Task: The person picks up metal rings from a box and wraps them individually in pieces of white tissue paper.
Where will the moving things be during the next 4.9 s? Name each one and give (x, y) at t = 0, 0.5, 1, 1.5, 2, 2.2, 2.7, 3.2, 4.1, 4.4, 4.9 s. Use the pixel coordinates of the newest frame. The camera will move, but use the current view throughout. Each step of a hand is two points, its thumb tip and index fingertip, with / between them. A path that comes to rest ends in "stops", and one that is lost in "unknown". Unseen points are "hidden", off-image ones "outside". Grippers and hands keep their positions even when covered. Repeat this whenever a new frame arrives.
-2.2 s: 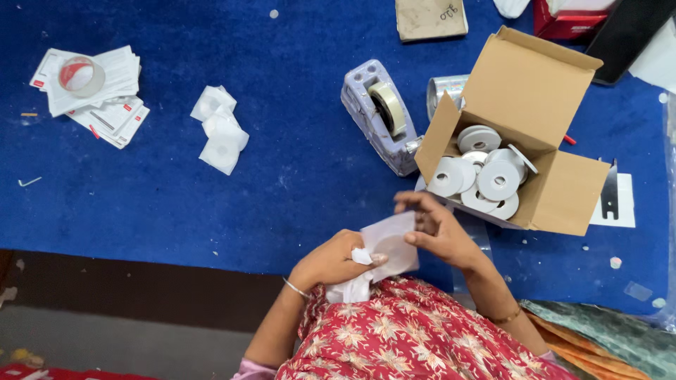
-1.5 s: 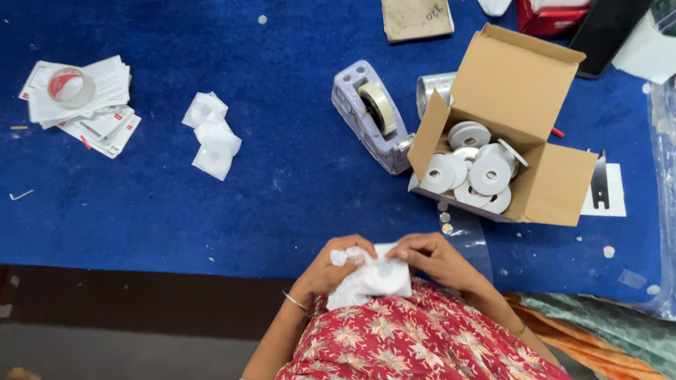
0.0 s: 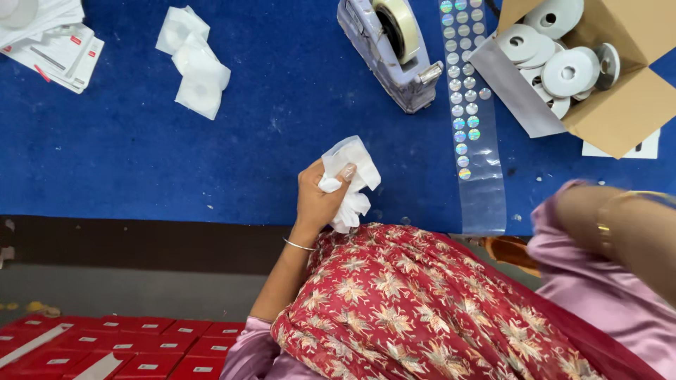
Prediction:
bunch of white tissue pouches: (346, 206) (352, 217) (340, 212) (343, 213) (343, 217) (336, 213) (335, 196) (317, 166) (350, 193) (340, 199) (317, 207)
tissue-wrapped metal ring: (353, 164) (357, 174) (344, 169) (347, 170) (348, 172) (338, 170) (339, 163) (353, 172) (362, 163) (356, 163) (304, 153)
left hand: (353, 167)/(352, 162) (359, 180)/(357, 173) (344, 173)/(343, 171) (346, 175)/(345, 170) (348, 179)/(342, 183) (340, 178)/(337, 175) (337, 175)/(332, 175) (349, 180)/(358, 161) (362, 184)/(354, 164) (354, 188)/(345, 165) (325, 193)/(310, 182)
right hand: (552, 103)/(566, 88) (575, 79)/(594, 61) (585, 73)/(608, 51) (565, 60)/(587, 33) (413, 54)/(420, 32) (441, 106)/(445, 94) (399, 124)/(392, 133) (366, 144)/(376, 162) (372, 159)/(361, 172) (357, 166)/(378, 166) (316, 154)/(321, 135)

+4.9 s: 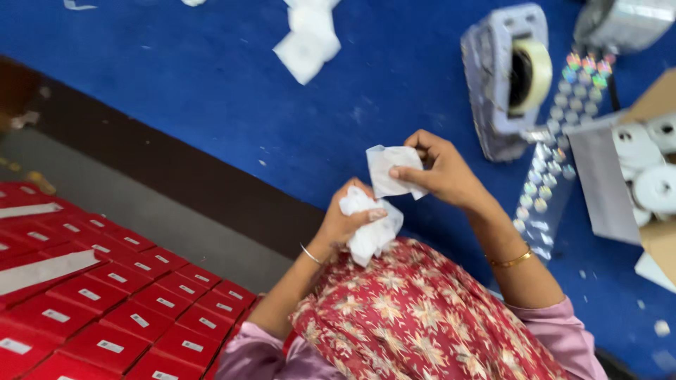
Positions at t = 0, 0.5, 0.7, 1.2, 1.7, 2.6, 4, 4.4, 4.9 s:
bunch of white tissue pouches: (370, 224) (368, 217) (378, 217) (401, 214) (330, 103) (393, 214) (391, 235) (390, 235) (400, 234)
tissue-wrapped metal ring: (396, 171) (345, 68) stops
white tissue pouch: hidden hidden hidden (435, 221) (448, 217) (474, 207) (446, 185) (443, 184) (454, 184)
metal ring: hidden hidden hidden hidden hidden hidden (608, 154) (648, 168) (538, 195)
left hand: (383, 215)/(372, 199) (376, 200)/(368, 194) (392, 196)/(383, 189) (425, 213)/(440, 185) (335, 90)/(320, 55) (413, 198)/(421, 176) (417, 209)/(415, 209) (417, 208)/(415, 209) (425, 211)/(421, 210)
right hand: (395, 177)/(405, 162) (382, 171)/(384, 132) (398, 216)/(395, 196) (449, 223)/(452, 218) (456, 233)/(462, 227) (485, 217)/(492, 214) (596, 171)/(615, 159) (648, 181)/(635, 180) (502, 205)/(488, 200)

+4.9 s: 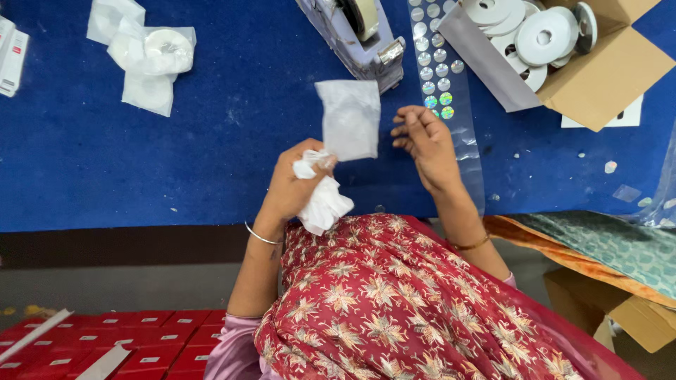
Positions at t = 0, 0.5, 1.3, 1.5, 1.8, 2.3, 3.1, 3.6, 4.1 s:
bunch of white tissue pouches: (321, 196) (293, 204) (295, 205) (300, 205) (307, 206) (328, 214) (303, 203) (298, 192) (292, 184)
white tissue pouch: (350, 119) (321, 124) (322, 125) (328, 126) (336, 131) (349, 135) (355, 153) (345, 153) (352, 145)
metal ring: (434, 90) (364, 153) (365, 146) (368, 145) (394, 126) (351, 137) (352, 157) (345, 154) (355, 147)
left hand: (334, 162)/(332, 162) (300, 164)/(306, 162) (304, 167)/(316, 158) (311, 166)/(315, 164) (321, 170)/(321, 172) (345, 179)/(342, 181) (325, 169)/(331, 150) (312, 172)/(313, 153) (321, 168)/(292, 122)
right hand: (409, 116)/(397, 115) (372, 136)/(375, 130) (378, 169)/(385, 135) (363, 162)/(377, 127) (393, 133)/(415, 109) (382, 136)/(378, 117) (365, 160)/(367, 137) (364, 165)/(375, 141) (366, 148)/(368, 143)

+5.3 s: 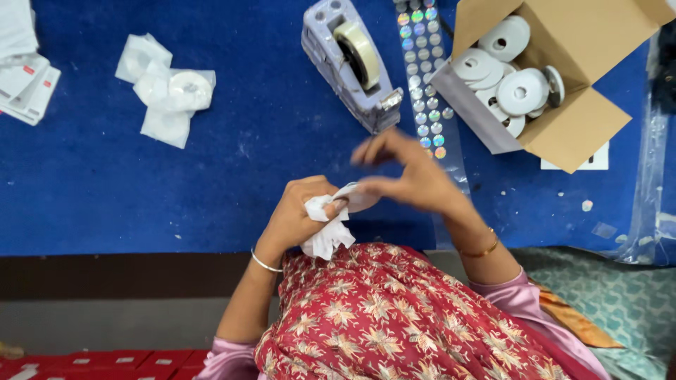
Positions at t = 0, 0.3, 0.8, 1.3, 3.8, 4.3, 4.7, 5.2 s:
bunch of white tissue pouches: (326, 230) (333, 230) (313, 220) (320, 209) (321, 220) (331, 223) (311, 197) (316, 207)
white tissue pouch: (357, 196) (367, 196) (335, 179) (335, 170) (337, 174) (339, 177) (305, 150) (321, 154)
metal ring: (357, 196) (367, 196) (335, 179) (335, 170) (337, 174) (339, 177) (303, 151) (321, 154)
left hand: (345, 204)/(342, 201) (350, 202)/(345, 203) (320, 189)/(315, 191) (321, 188)/(320, 175) (317, 186)/(317, 171) (321, 191)/(321, 173) (298, 168)/(295, 151) (305, 168)/(311, 165)
right hand: (365, 180)/(377, 161) (378, 70)/(388, 60) (406, 130)/(404, 120) (394, 130)/(385, 143) unknown

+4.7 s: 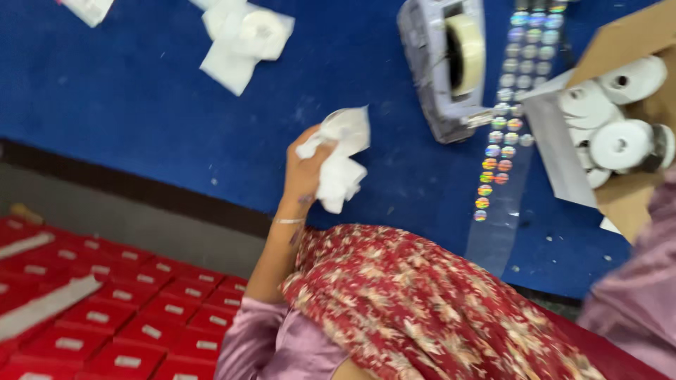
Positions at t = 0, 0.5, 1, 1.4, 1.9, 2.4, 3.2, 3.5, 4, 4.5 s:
bunch of white tissue pouches: (337, 176) (339, 186) (336, 188) (313, 200) (313, 195) (355, 199) (351, 191) (350, 198) (339, 202) (338, 200)
white tissue pouch: (346, 129) (361, 138) (369, 142) (327, 95) (269, 23) stops
metal ring: (344, 129) (361, 138) (369, 142) (327, 95) (269, 23) stops
white tissue pouch: hidden hidden hidden hidden hidden (403, 152) (382, 149) (389, 156) (385, 173) (383, 181)
left hand: (334, 145)/(337, 129) (340, 147)/(347, 145) (345, 153)/(346, 152) (318, 169)/(320, 166) (329, 174)/(320, 131) (377, 182)/(381, 137) (361, 157)/(362, 156) (361, 166)/(358, 150) (355, 170)/(363, 158) (353, 165)/(359, 152)

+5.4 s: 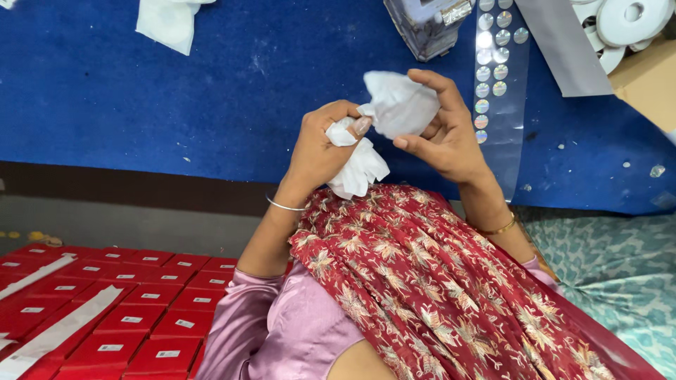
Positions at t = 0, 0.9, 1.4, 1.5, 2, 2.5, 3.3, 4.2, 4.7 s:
bunch of white tissue pouches: (356, 164) (353, 160) (342, 161) (341, 161) (346, 165) (352, 170) (349, 152) (345, 157) (352, 164)
white tissue pouch: (401, 103) (404, 106) (394, 102) (394, 102) (393, 106) (398, 110) (392, 109) (393, 116) (393, 131)
metal ring: hidden hidden hidden hidden (464, 76) (425, 106) (391, 112) (391, 127) (392, 137)
left hand: (367, 123)/(365, 123) (373, 119)/(378, 112) (357, 110)/(371, 112) (357, 111)/(370, 113) (362, 118)/(372, 110) (375, 132)/(378, 119) (371, 121)/(374, 106) (371, 132)/(374, 110) (354, 123)/(364, 127)
right hand: (398, 142)/(418, 74) (552, 43)/(564, 45) outside (638, 16)/(638, 32) (507, 79)/(482, 74) (449, 94)/(456, 84) (397, 127)/(394, 113) (420, 106)/(430, 103) (431, 122)/(410, 123)

